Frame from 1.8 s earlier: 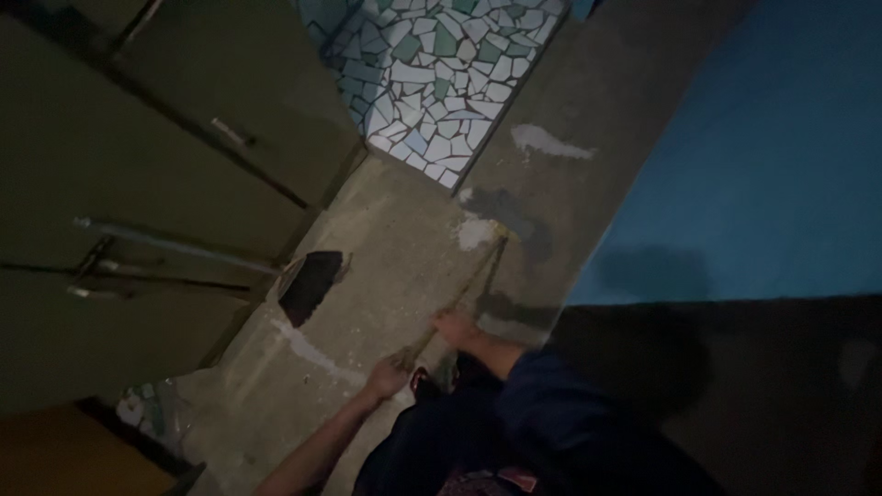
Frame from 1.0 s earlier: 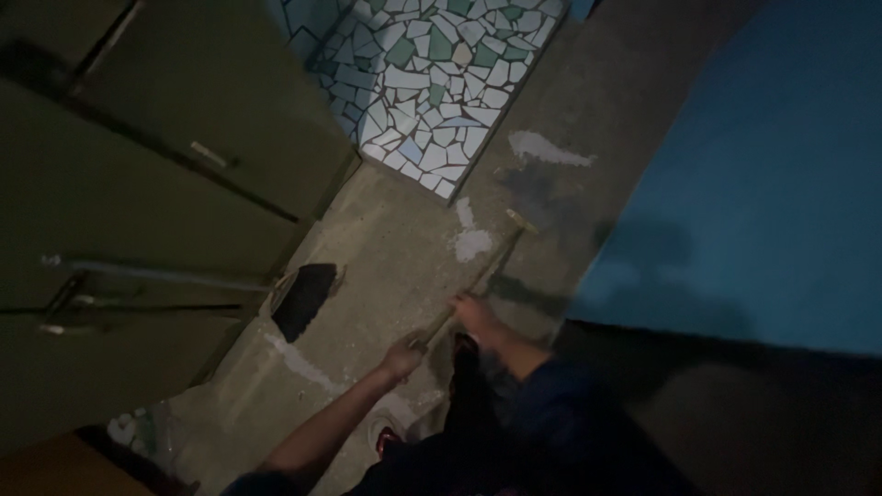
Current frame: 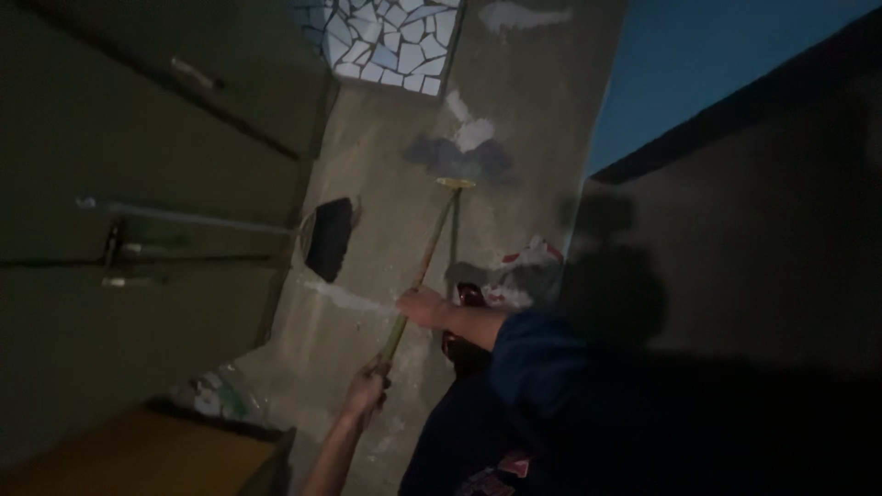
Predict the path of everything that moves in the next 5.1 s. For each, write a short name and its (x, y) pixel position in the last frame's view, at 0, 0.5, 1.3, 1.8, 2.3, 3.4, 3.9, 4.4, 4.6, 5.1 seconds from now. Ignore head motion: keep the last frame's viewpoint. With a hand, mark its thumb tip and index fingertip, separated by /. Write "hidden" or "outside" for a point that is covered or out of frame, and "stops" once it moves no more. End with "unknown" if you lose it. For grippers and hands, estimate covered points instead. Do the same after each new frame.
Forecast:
mop with wooden handle and gray cloth head: (438, 230) (493, 151) (419, 271) (405, 287) (425, 233) outside (359, 380) (381, 327) (367, 382) outside
left hand: (383, 363)/(388, 359) (448, 247)/(449, 241) (377, 343)/(378, 365) (375, 401)/(386, 412) (428, 324)/(435, 326) outside (353, 460)/(353, 483) (376, 424)/(378, 423) (341, 478)/(342, 474) outside
right hand: (397, 310)/(390, 304) (472, 215)/(462, 198) (390, 335)/(379, 330) (388, 386)/(385, 387) (427, 298)/(415, 289) outside (351, 444)/(343, 441) (373, 389)/(366, 384) (352, 449)/(343, 442) outside

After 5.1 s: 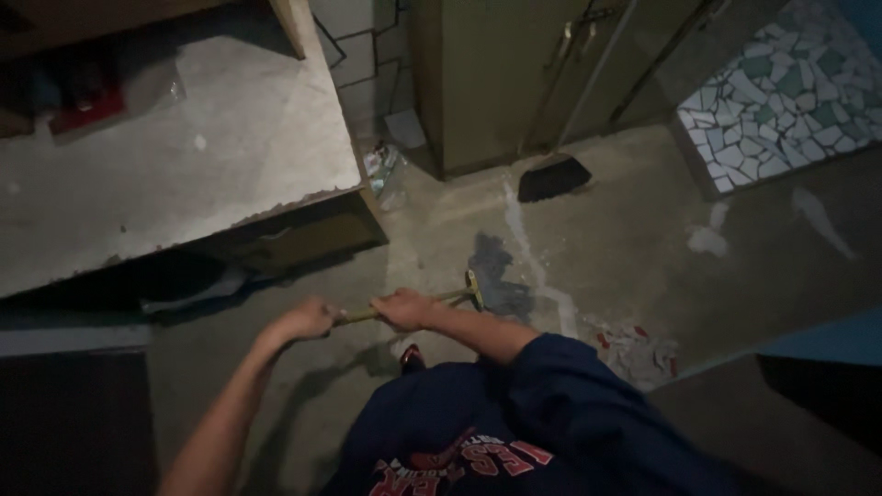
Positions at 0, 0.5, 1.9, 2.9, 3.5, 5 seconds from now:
mop with wooden handle and gray cloth head: (445, 296) (539, 260) (361, 284) (269, 332) (357, 269) (397, 274)
left hand: (343, 312)/(333, 323) (467, 273)/(467, 277) (333, 322)/(321, 296) (325, 323)/(314, 313) (399, 262)/(405, 271) (442, 267)/(439, 261)
right hand: (382, 320)/(381, 311) (490, 273)/(493, 271) (334, 309)/(334, 303) (333, 323)/(327, 322) (421, 238)/(412, 233) (473, 223)/(469, 237)

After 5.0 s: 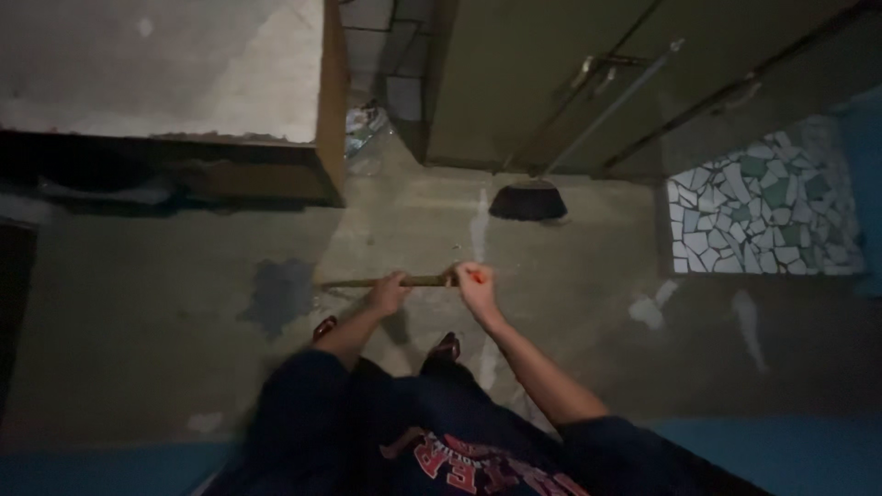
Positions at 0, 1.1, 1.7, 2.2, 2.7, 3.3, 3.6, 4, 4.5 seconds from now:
mop with wooden handle and gray cloth head: (356, 284) (243, 306) (350, 282) (425, 287) (317, 338) (340, 324) (383, 300) (369, 315) (309, 322)
left hand: (404, 286)/(402, 277) (304, 303)/(290, 294) (409, 289)/(400, 275) (474, 286)/(474, 279) (377, 323)/(360, 312) (405, 313)/(380, 300) (436, 298)/(428, 290) (411, 316)/(408, 307) (342, 316)/(340, 312)
right hand: (453, 266)/(445, 278) (332, 297)/(342, 309) (468, 276)/(457, 285) (540, 259)/(531, 277) (398, 309)/(399, 316) (438, 313)/(439, 307) (490, 280)/(485, 281) (470, 304)/(462, 304) (389, 302)/(384, 304)

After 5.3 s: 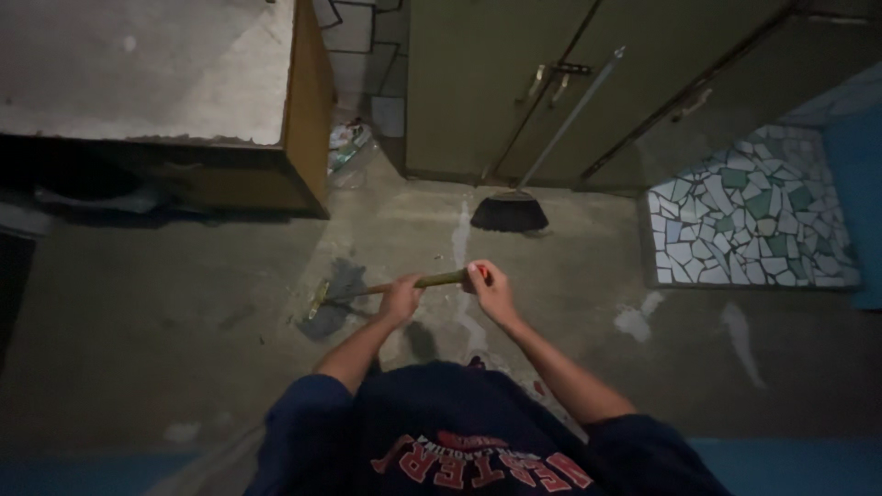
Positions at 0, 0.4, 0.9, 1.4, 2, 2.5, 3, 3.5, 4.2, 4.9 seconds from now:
mop with wooden handle and gray cloth head: (369, 291) (330, 307) (226, 318) (298, 289) (352, 278) (264, 306) (268, 305) (367, 282) (268, 311) (315, 301)
left hand: (421, 289)/(422, 275) (367, 312)/(376, 297) (280, 329)/(267, 303) (353, 288)/(346, 273) (393, 285)/(391, 273) (310, 311)/(304, 298) (332, 308)/(317, 295) (401, 283)/(401, 271) (313, 313)/(313, 301) (371, 293)/(363, 280)
right hand: (472, 268)/(467, 269) (422, 296)/(416, 295) (318, 320)/(315, 319) (389, 283)/(389, 272) (434, 271)/(431, 272) (344, 305)/(342, 303) (353, 317)/(348, 306) (450, 259)/(447, 268) (350, 291)/(352, 304) (406, 282)/(402, 280)

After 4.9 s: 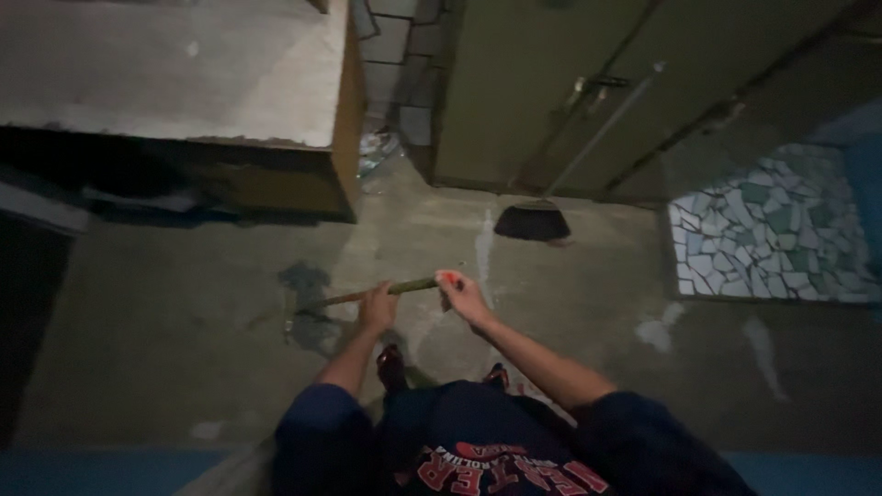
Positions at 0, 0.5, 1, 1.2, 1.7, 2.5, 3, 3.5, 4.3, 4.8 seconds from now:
mop with wooden handle and gray cloth head: (346, 299) (419, 292) (328, 312) (289, 322) (370, 302) (376, 303) (296, 313) (402, 290) (349, 296) (337, 298)
left hand: (399, 292)/(390, 280) (469, 297)/(470, 292) (375, 314)/(366, 303) (340, 332)/(325, 315) (418, 312)/(408, 290) (424, 316)/(423, 299) (345, 327)/(345, 312) (448, 300)/(444, 279) (376, 312)/(378, 305) (384, 306)/(383, 293)
right hand: (436, 280)/(431, 278) (532, 276)/(525, 285) (420, 302)/(418, 304) (375, 332)/(371, 325) (462, 290)/(458, 294) (481, 307)/(472, 307) (375, 335)/(372, 336) (490, 280)/(486, 279) (425, 301)/(421, 300) (426, 299)/(424, 295)

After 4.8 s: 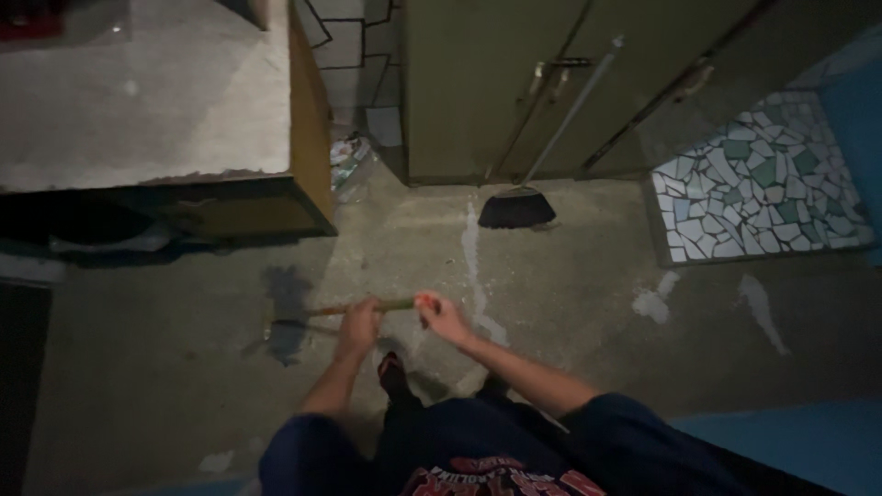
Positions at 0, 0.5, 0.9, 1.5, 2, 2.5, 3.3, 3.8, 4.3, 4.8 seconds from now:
mop with wooden handle and gray cloth head: (327, 311) (415, 290) (360, 301) (274, 331) (370, 287) (377, 284) (262, 319) (369, 286) (379, 295) (227, 364)
left hand: (376, 314)/(374, 301) (464, 292)/(460, 281) (408, 304)/(402, 292) (332, 326)/(321, 314) (419, 283)/(412, 273) (415, 288)/(414, 280) (310, 330)/(302, 312) (417, 285)/(416, 266) (424, 294)/(426, 286) (269, 343)/(264, 337)
right hand: (417, 304)/(415, 299) (514, 276)/(505, 276) (442, 283)/(436, 281) (361, 325)/(359, 325) (464, 277)/(465, 269) (457, 277)/(461, 271) (352, 329)/(354, 320) (470, 259)/(471, 259) (481, 266)/(485, 279) (307, 348)/(311, 344)

